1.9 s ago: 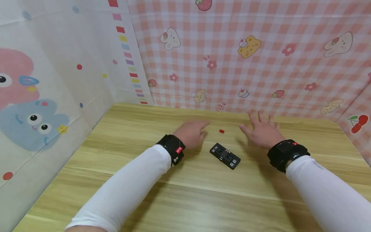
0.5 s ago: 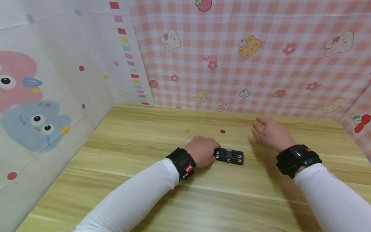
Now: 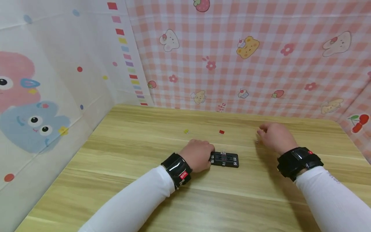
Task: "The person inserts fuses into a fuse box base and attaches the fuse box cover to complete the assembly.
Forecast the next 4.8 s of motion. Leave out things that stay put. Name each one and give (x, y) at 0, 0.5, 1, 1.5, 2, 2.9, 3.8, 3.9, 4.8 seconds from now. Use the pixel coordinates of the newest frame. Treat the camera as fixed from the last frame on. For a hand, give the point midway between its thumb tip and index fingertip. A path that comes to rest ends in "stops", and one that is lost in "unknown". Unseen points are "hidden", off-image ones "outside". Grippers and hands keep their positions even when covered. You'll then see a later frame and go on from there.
orange blade fuse: hidden (257, 142) (257, 142) (257, 141) (256, 141) (251, 137) (241, 135) (240, 136) (221, 146)
right hand: (254, 129) (256, 140) (257, 143) (256, 143) (255, 142) (248, 136) (238, 135) (236, 135) (219, 145)

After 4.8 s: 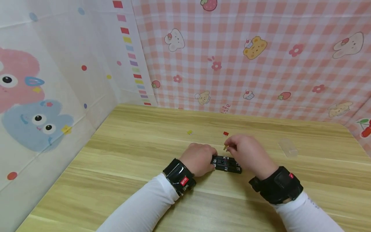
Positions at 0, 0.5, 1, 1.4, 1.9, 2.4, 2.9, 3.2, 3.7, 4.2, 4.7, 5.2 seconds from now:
orange blade fuse: (225, 148) (223, 154) (222, 155) (220, 156) (219, 157) hidden hidden hidden hidden hidden hidden hidden
right hand: (223, 146) (221, 151) (220, 153) (219, 155) (218, 156) stops

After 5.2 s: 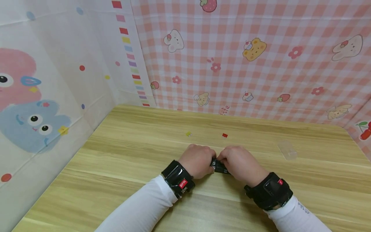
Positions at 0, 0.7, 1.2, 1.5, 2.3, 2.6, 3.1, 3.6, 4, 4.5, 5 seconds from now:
right hand: (217, 159) (218, 160) (218, 159) (218, 159) (217, 160) (217, 160) (217, 160) (218, 159) (222, 146) (226, 131) (224, 129)

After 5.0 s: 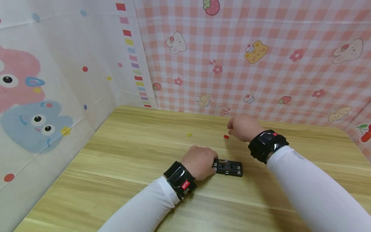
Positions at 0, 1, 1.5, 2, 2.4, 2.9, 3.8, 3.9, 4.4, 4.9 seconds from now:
right hand: (225, 131) (223, 137) (223, 136) (223, 136) (224, 136) (224, 137) (226, 137) (226, 137) (227, 138) (229, 139)

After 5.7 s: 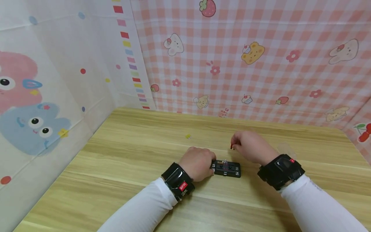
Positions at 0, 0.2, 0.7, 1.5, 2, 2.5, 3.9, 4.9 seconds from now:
red blade fuse: (231, 146) (231, 148) (231, 154) (230, 159) (231, 161) stops
right hand: (229, 145) (229, 147) (229, 153) (228, 159) (228, 160) (227, 161) stops

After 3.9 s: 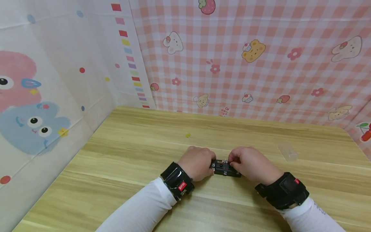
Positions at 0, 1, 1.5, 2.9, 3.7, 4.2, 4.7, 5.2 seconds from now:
right hand: (227, 162) (227, 163) (227, 163) (228, 163) (227, 163) (227, 163) (229, 162) (233, 169)

